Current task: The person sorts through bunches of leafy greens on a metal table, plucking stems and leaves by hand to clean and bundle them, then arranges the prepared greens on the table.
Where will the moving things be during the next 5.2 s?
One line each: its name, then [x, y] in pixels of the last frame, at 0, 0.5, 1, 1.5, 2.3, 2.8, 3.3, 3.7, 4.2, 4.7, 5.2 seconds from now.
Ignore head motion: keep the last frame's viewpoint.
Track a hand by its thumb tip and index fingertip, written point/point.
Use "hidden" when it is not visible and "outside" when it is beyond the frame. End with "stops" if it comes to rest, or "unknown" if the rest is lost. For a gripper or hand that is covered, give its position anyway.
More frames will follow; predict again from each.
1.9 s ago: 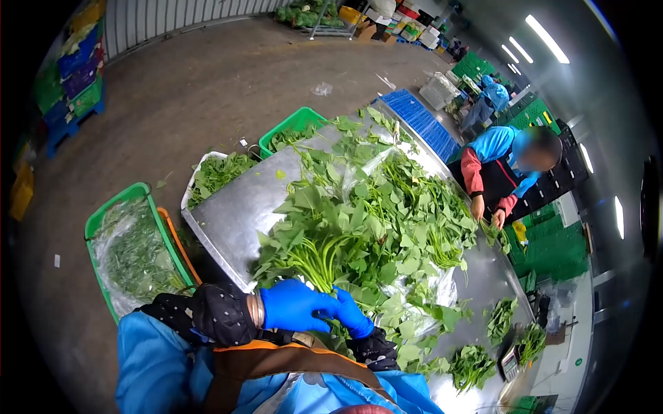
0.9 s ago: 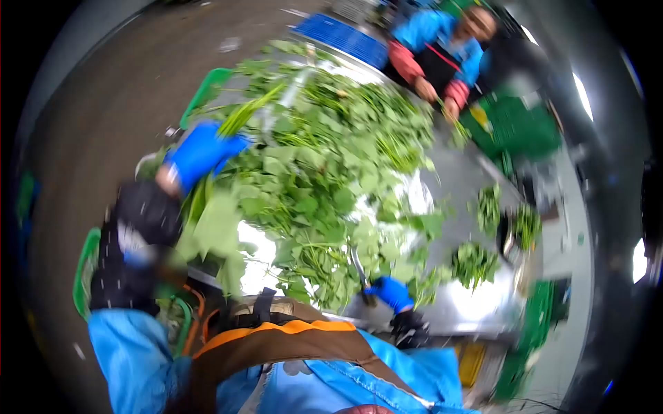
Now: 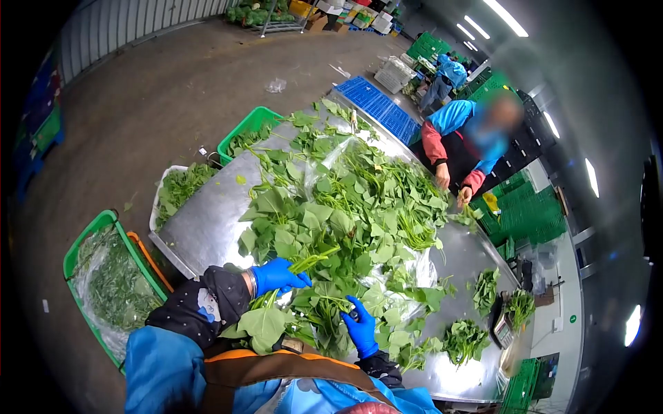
bunch of leafy greens: [269, 302] [282, 312] [279, 308] [246, 238] [304, 283] [427, 303] [470, 344] [471, 334] [465, 337] stops
curved knife with wooden handle: [352, 310] [356, 273] [345, 281] [366, 294] [366, 304] stops
left hand: [304, 285]/[307, 285] [320, 301]/[315, 299] [308, 282]/[314, 280] [292, 266]/[300, 257] [348, 318]/[373, 302] [390, 357]/[413, 348] [408, 371]/[415, 363] [407, 367]/[409, 361] [478, 377]/[487, 369] outside/[407, 405] [304, 334]/[304, 331]
right hand: [344, 315]/[350, 300] [336, 286]/[334, 277] [343, 282]/[338, 270] [363, 306]/[362, 301] [331, 328]/[343, 326] [412, 336]/[416, 331] [451, 366]/[456, 365] [460, 354]/[462, 355] [461, 365]/[462, 360] [451, 314]/[449, 309] [335, 323]/[340, 320]

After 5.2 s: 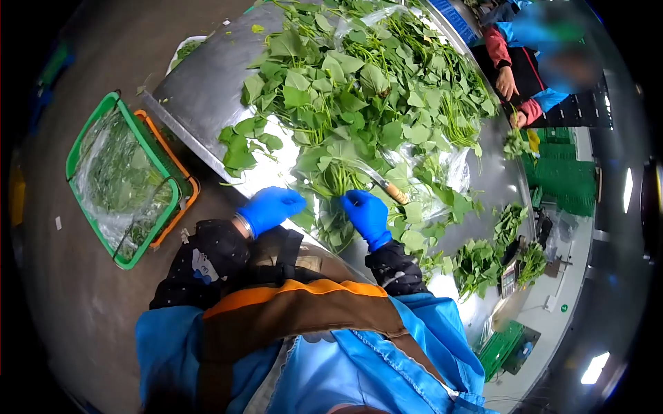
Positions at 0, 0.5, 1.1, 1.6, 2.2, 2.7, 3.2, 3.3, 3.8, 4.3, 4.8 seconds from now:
bunch of leafy greens: [337, 174] [366, 154] [397, 162] [412, 173] [329, 159] [295, 134] [226, 71] [260, 122] [271, 129] [250, 138] [201, 163]
left hand: [299, 206]/[301, 202] [334, 185]/[328, 158] [384, 193]/[373, 186] [388, 195]/[380, 194] [333, 165]/[343, 167] [296, 136]/[311, 136] [256, 96]/[270, 86] [282, 134]/[290, 129] [282, 142]/[290, 140] [274, 154]/[286, 148] [225, 153]/[242, 158]
right hand: [343, 199]/[349, 197] [380, 187]/[380, 185] [417, 191]/[417, 187] [418, 195]/[419, 190] [385, 202]/[371, 196] [377, 186]/[374, 170] [323, 165]/[318, 160] [323, 171]/[317, 166] [315, 182]/[311, 183] [287, 199]/[282, 208] [353, 126]/[363, 109]

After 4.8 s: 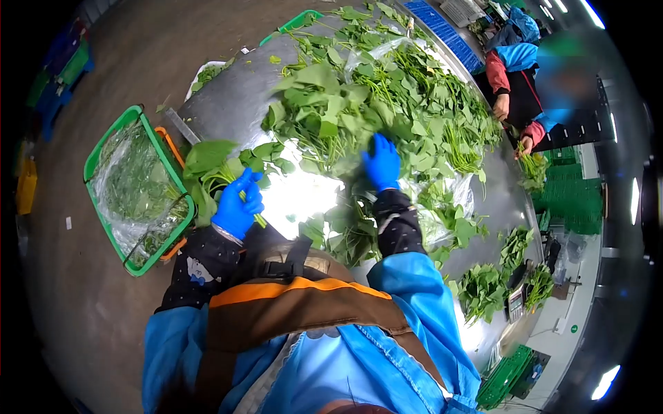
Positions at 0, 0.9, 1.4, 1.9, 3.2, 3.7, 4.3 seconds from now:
bunch of leafy greens: [223, 178] [229, 170] [240, 166] [302, 152] [228, 101] [277, 81] [276, 99]
left hand: [245, 171]/[260, 177] [253, 170]/[267, 174] [269, 167]/[285, 173] [335, 166]/[345, 152] [251, 109]/[266, 105] [288, 103]/[294, 105] [286, 118]/[293, 116]
right hand: [360, 153]/[370, 138] [374, 156]/[383, 144] [355, 133]/[358, 131] [342, 173]/[341, 169] [336, 130]/[346, 129] [292, 111]/[303, 109] [280, 134]/[285, 137]

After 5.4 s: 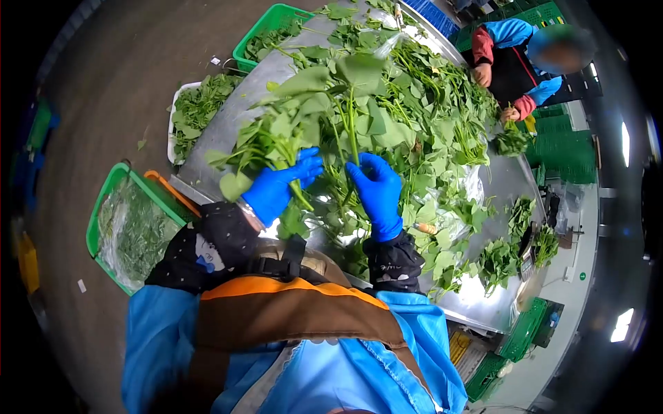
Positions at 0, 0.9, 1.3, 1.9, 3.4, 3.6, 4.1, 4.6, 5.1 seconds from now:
bunch of leafy greens: [271, 150] [280, 146] [272, 124] [241, 187] [331, 129] [294, 100] [322, 125] [310, 117] [296, 127]
left hand: [304, 161]/[312, 151] [294, 144]/[305, 148] [278, 114]/[299, 115] [258, 197]/[265, 198] [318, 143]/[322, 151] [288, 118]/[299, 121] [312, 139]/[321, 144] [299, 129]/[312, 129] [320, 149]/[325, 147]
right hand: [346, 170]/[352, 163] [321, 222]/[330, 219] [327, 204]/[332, 179] [360, 200]/[364, 194] [358, 196]/[360, 195] [408, 201]/[403, 202] [350, 214]/[333, 201] [340, 221]/[335, 230] [333, 196]/[341, 180]

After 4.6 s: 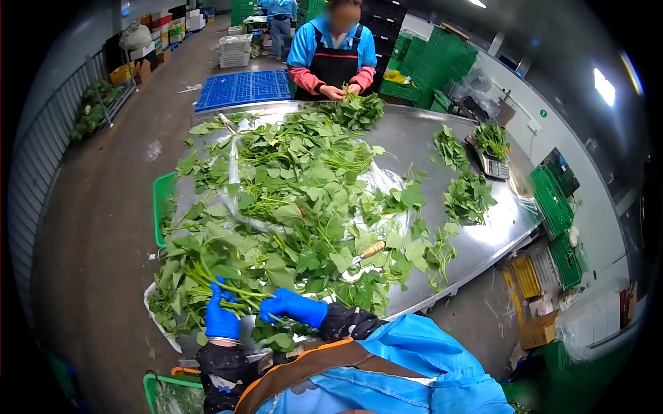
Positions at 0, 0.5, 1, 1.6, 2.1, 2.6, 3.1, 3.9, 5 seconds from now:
bunch of leafy greens: [202, 274] [204, 284] [205, 304] [175, 295] [206, 293] [208, 291] [183, 302] [179, 305] [204, 295]
left hand: [207, 283]/[216, 276] [225, 285]/[230, 280] [224, 298]/[228, 292] [194, 296]/[202, 290] [223, 300]/[233, 295] [227, 303]/[235, 298] [198, 300]/[207, 294] [191, 302]/[194, 294] [236, 293]/[236, 294]
right hand: [266, 317]/[272, 323] [254, 305]/[253, 291] [259, 302]/[255, 296] [285, 331]/[284, 326] [242, 282]/[240, 273] [245, 299]/[236, 302] [272, 279]/[260, 267] [285, 291]/[284, 290] [285, 301]/[283, 304]

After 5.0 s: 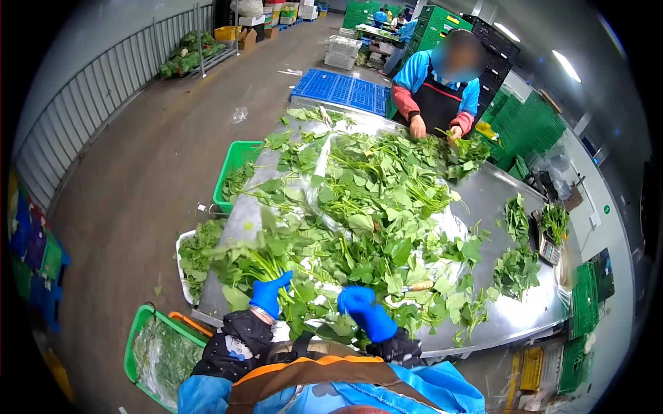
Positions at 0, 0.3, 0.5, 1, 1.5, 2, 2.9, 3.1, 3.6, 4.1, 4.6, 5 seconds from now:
bunch of leafy greens: [259, 264] [281, 266] [278, 265] [276, 258] [227, 265] [200, 253] [259, 253] [235, 249] [211, 240] [243, 244] [259, 241] [264, 241]
left hand: [292, 275]/[290, 276] [310, 294]/[307, 285] [305, 289]/[303, 283] [292, 274]/[296, 269] [253, 277]/[255, 271] [213, 272]/[215, 260] [278, 269]/[278, 268] [263, 262]/[264, 256] [237, 250]/[239, 247] [267, 258]/[268, 249] [284, 266]/[284, 256] [281, 268]/[283, 260]
right hand: [339, 301]/[335, 303] [311, 286]/[308, 288] [314, 289]/[311, 290] [317, 300]/[311, 274] [330, 297]/[327, 292] [296, 258]/[300, 256] [284, 280]/[290, 279] [288, 281]/[292, 278] [289, 276]/[288, 249] [294, 263]/[288, 265] [288, 280]/[287, 268] [284, 280]/[287, 269]

